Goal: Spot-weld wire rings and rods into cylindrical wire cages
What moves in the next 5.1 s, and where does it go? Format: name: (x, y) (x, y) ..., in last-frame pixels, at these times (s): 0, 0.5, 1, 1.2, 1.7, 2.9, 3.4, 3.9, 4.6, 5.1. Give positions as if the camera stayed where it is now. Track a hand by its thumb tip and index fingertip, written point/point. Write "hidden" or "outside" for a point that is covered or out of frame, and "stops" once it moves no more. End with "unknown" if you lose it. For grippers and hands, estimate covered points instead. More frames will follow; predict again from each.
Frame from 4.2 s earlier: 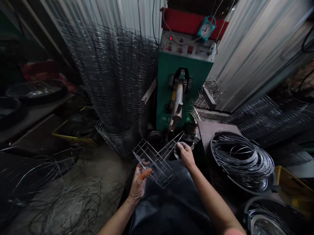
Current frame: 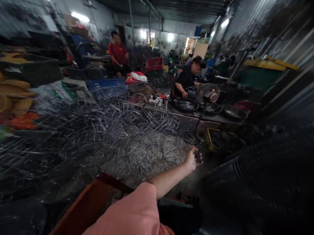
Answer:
curved wire cage frame: hidden hidden (282, 178) (297, 201) outside outside outside outside outside outside
left hand: (194, 146)/(197, 150) (267, 205)/(268, 193) (273, 177)/(266, 173) (277, 177)/(268, 173) outside outside outside outside outside outside

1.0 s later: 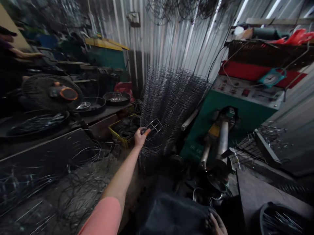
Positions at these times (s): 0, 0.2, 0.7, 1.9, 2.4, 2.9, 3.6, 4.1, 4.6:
curved wire cage frame: (154, 128) (158, 139) (183, 214) (196, 219) (194, 218) (193, 216) (189, 189) (190, 178) (190, 180)
pair of wire rings: hidden hidden hidden hidden hidden hidden outside (220, 196) (213, 189)
left hand: (150, 132)/(148, 132) (144, 135)/(142, 136) (175, 170)/(175, 167) (200, 219)/(193, 201) (199, 219)/(191, 201) (191, 211)/(190, 197) (195, 189)/(193, 182) (196, 172)/(193, 171) (196, 175)/(193, 174)

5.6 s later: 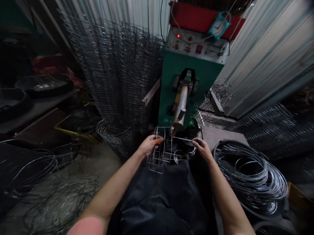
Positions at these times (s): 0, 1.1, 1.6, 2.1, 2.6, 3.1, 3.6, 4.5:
curved wire cage frame: (160, 149) (160, 150) (160, 144) (161, 144) (161, 143) (161, 143) (160, 145) (155, 193)
pair of wire rings: (181, 146) (182, 150) (183, 142) (179, 141) (180, 138) (179, 136) (179, 141) (190, 181)
left hand: (165, 140)/(163, 139) (165, 140)/(162, 140) (162, 137)/(160, 137) (164, 136)/(161, 137) (165, 134)/(163, 134) (166, 132)/(163, 133) (164, 137)/(161, 137) (148, 162)/(155, 165)
right hand: (193, 142)/(192, 142) (204, 157)/(202, 152) (198, 151)/(195, 149) (185, 142)/(182, 141) (187, 139)/(184, 139) (186, 137)/(183, 137) (186, 142)/(183, 142) (174, 210)/(169, 207)

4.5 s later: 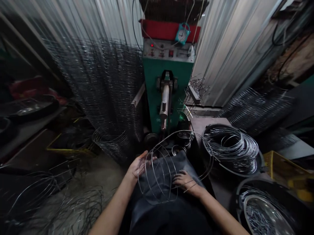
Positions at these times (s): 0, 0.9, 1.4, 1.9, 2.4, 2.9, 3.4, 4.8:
curved wire cage frame: (157, 176) (158, 146) (156, 142) (155, 140) (156, 139) (158, 139) (158, 140) (157, 136)
pair of wire rings: (184, 160) (177, 139) (172, 133) (168, 134) (168, 131) (170, 129) stops
left hand: (147, 153)/(153, 153) (159, 151)/(153, 143) (154, 139)/(151, 135) (155, 138)/(149, 133) (157, 133)/(151, 131) (158, 131)/(152, 130) (158, 131)/(153, 130) (156, 128)/(151, 128)
right hand: (175, 186)/(171, 186) (168, 157)/(167, 157) (177, 130)/(177, 128) (174, 131)/(175, 133) (170, 129)/(171, 130) (171, 126)/(172, 128) unknown

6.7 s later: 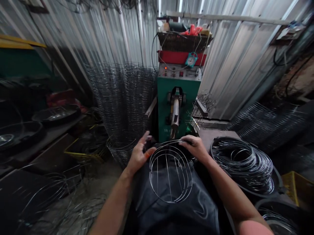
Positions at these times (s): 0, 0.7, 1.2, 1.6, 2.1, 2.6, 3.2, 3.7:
curved wire cage frame: (169, 173) (174, 195) (174, 198) (174, 198) (174, 191) (174, 189) stops
left hand: (154, 149)/(149, 136) (166, 139)/(167, 138) (166, 142)/(166, 141) (164, 143)/(167, 140) (164, 141)/(169, 138) stops

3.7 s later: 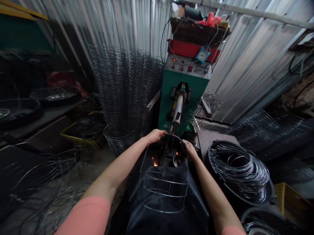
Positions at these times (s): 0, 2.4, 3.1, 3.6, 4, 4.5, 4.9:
curved wire cage frame: (165, 185) (145, 186) (151, 171) (151, 171) (149, 173) (151, 171) (152, 165)
left hand: (164, 137)/(167, 135) (140, 193)/(135, 187) (152, 180)/(145, 174) (150, 182)/(145, 176) (141, 171)/(133, 159) (173, 160)/(171, 154) (172, 150)/(168, 147)

